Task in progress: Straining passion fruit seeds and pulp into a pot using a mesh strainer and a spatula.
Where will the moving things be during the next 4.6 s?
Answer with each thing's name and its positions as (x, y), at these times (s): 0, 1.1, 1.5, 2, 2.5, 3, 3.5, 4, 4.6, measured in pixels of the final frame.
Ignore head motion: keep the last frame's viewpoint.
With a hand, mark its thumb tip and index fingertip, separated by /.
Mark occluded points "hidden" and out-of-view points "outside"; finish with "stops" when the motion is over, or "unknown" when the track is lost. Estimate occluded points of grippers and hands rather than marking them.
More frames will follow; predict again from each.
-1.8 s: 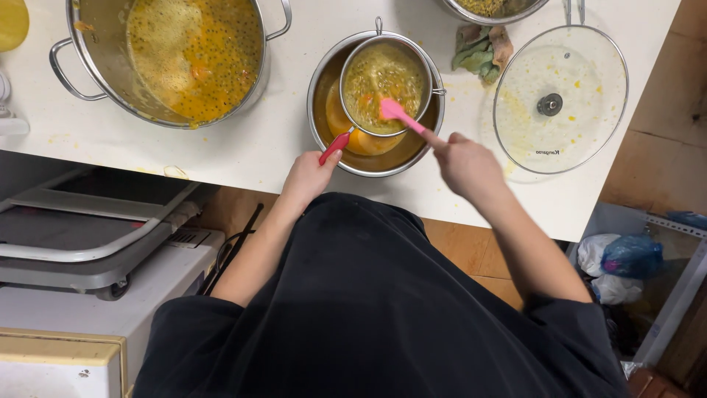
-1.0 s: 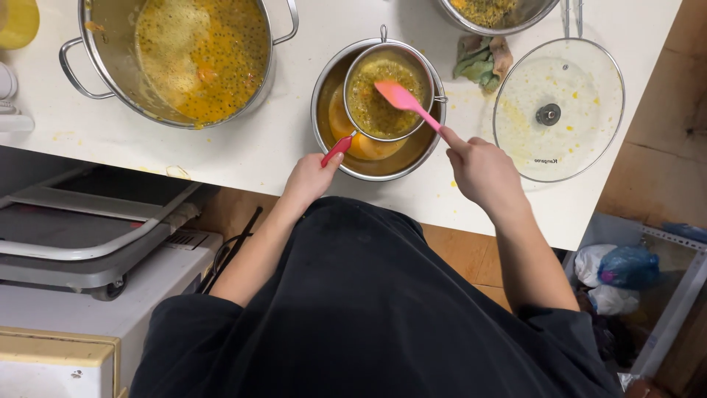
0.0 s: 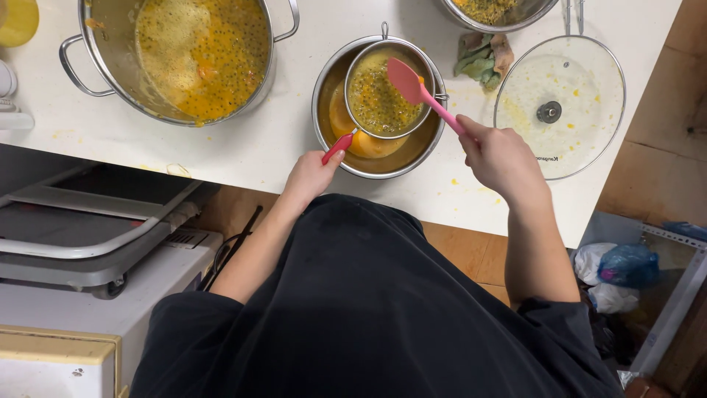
pink silicone spatula: (433, 103) (419, 131) (429, 107) (413, 124) (426, 124) (427, 126) (417, 134) (429, 112) (440, 107)
right hand: (462, 137)/(455, 119) (440, 152)/(428, 141) (455, 151)/(451, 130) (433, 142)/(424, 130) (451, 157)/(442, 144) (448, 146)/(445, 130) (441, 159)/(429, 146) (454, 156)/(448, 135) (472, 154)/(468, 131)

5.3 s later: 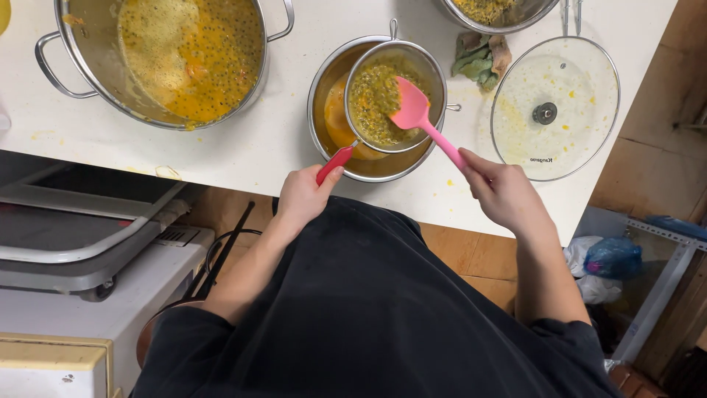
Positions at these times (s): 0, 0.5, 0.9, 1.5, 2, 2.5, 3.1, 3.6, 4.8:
mesh strainer with red handle: (395, 96) (388, 103) (387, 101) (389, 98) (392, 98) (388, 86) (386, 42) (385, 30) (380, 41)
pink silicone spatula: (433, 133) (419, 133) (437, 116) (422, 120) (418, 148) (422, 129) (432, 51) (440, 51) (425, 56)
left hand: (341, 168)/(323, 189) (338, 174)/(321, 193) (337, 172)/(321, 191) (338, 167)/(322, 187) (342, 167)/(328, 184) (338, 157)/(323, 177) (349, 87)/(335, 99) (356, 76)/(340, 88) (345, 105)/(335, 127)
right hand: (467, 171)/(461, 152) (446, 153)/(436, 142) (473, 166)/(466, 142) (461, 167)/(442, 141) (443, 169)/(432, 151) (449, 149)/(423, 150) (471, 90)/(458, 70) (484, 78)/(475, 59) (461, 89)/(454, 65)

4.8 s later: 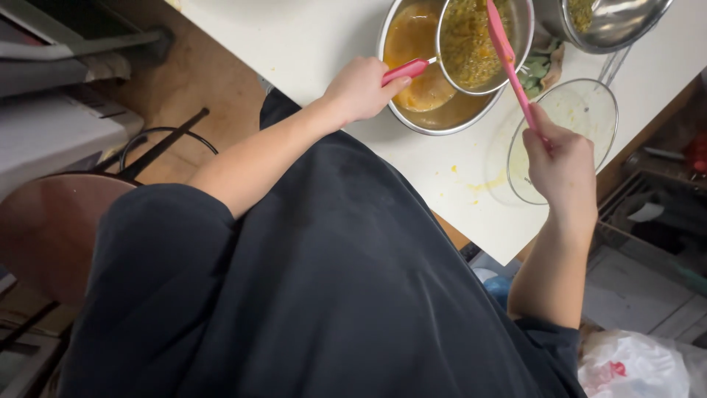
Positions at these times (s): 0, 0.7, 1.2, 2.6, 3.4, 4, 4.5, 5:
mesh strainer with red handle: (484, 40) (475, 43) (481, 51) (472, 62) stops
pink silicone spatula: (515, 82) (497, 86) (487, 88) (496, 92) (479, 110) (503, 88) (493, 86) (521, 84)
left hand: (409, 82)/(382, 99) (399, 93)/(376, 117) (400, 98)/(390, 99) (394, 100)/(375, 108) (391, 101)/(372, 108) (393, 99)/(372, 108) (387, 98)/(371, 108) (391, 93)/(372, 106)
right hand: (529, 133)/(535, 107) (508, 137)/(514, 113) (487, 138)/(491, 113) (510, 143)/(502, 118) (493, 153)/(486, 130) (511, 139)/(506, 116) (503, 134)/(497, 117) (530, 142)/(524, 121)

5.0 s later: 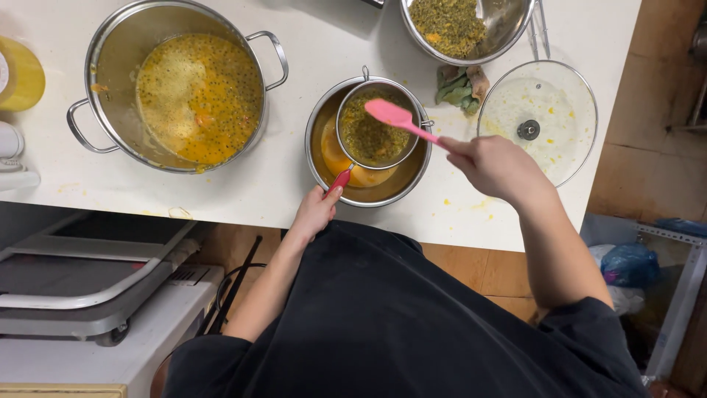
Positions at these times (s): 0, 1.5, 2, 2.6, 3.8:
pink silicone spatula: (415, 129) (419, 160) (396, 154) (401, 156) (408, 146)
right hand: (453, 163)/(439, 149) (438, 170)/(425, 167) (419, 178)/(408, 156) (421, 174)/(408, 160) (440, 174)/(425, 155)

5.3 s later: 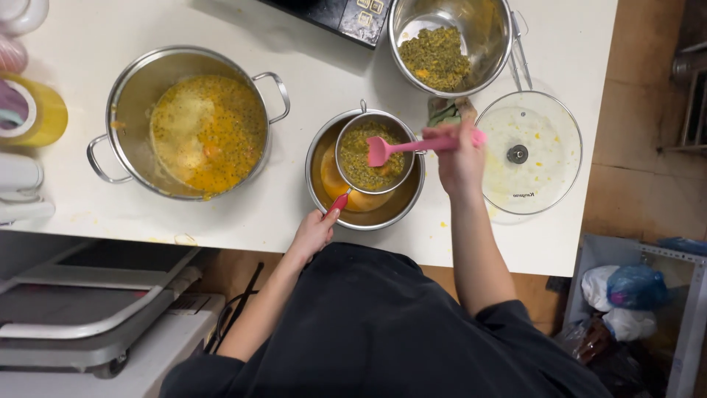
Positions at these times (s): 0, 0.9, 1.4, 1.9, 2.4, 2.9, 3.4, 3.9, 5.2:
pink silicone spatula: (420, 145) (420, 147) (425, 147) (431, 154) (426, 153) (425, 173) (421, 160) (434, 149) (379, 110)
right hand: (469, 119)/(452, 136) (445, 170)/(445, 181) (450, 170)/(449, 179) (492, 152)/(479, 173) (470, 155)/(467, 175) (470, 158)/(462, 180) (478, 154)/(467, 177) (472, 160)/(466, 179) (368, 76)/(374, 99)

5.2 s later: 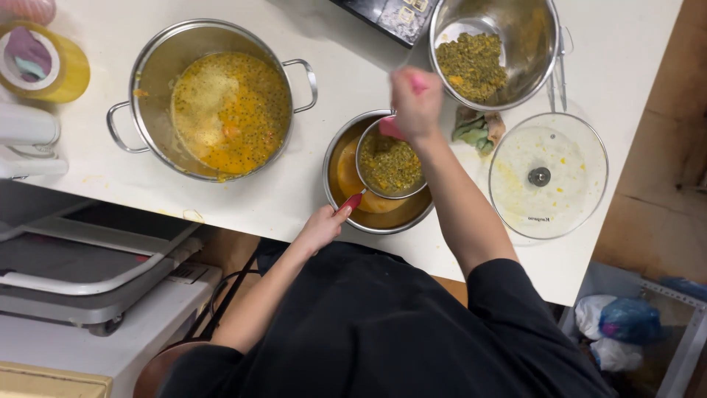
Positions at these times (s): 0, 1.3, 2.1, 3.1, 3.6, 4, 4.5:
pink silicone spatula: (400, 113) (423, 162) (429, 151) (387, 131) (414, 167) (423, 165) (445, 178)
left hand: (349, 205)/(339, 225) (350, 200)/(344, 218) (346, 197)/(333, 217) (343, 200)/(325, 227) stops
right hand: (394, 76)/(397, 101) (460, 158)/(453, 175) (454, 162)/(450, 178) (395, 132)/(396, 146) (455, 168)/(446, 187) (451, 166)/(443, 185) (517, 192)/(490, 200)

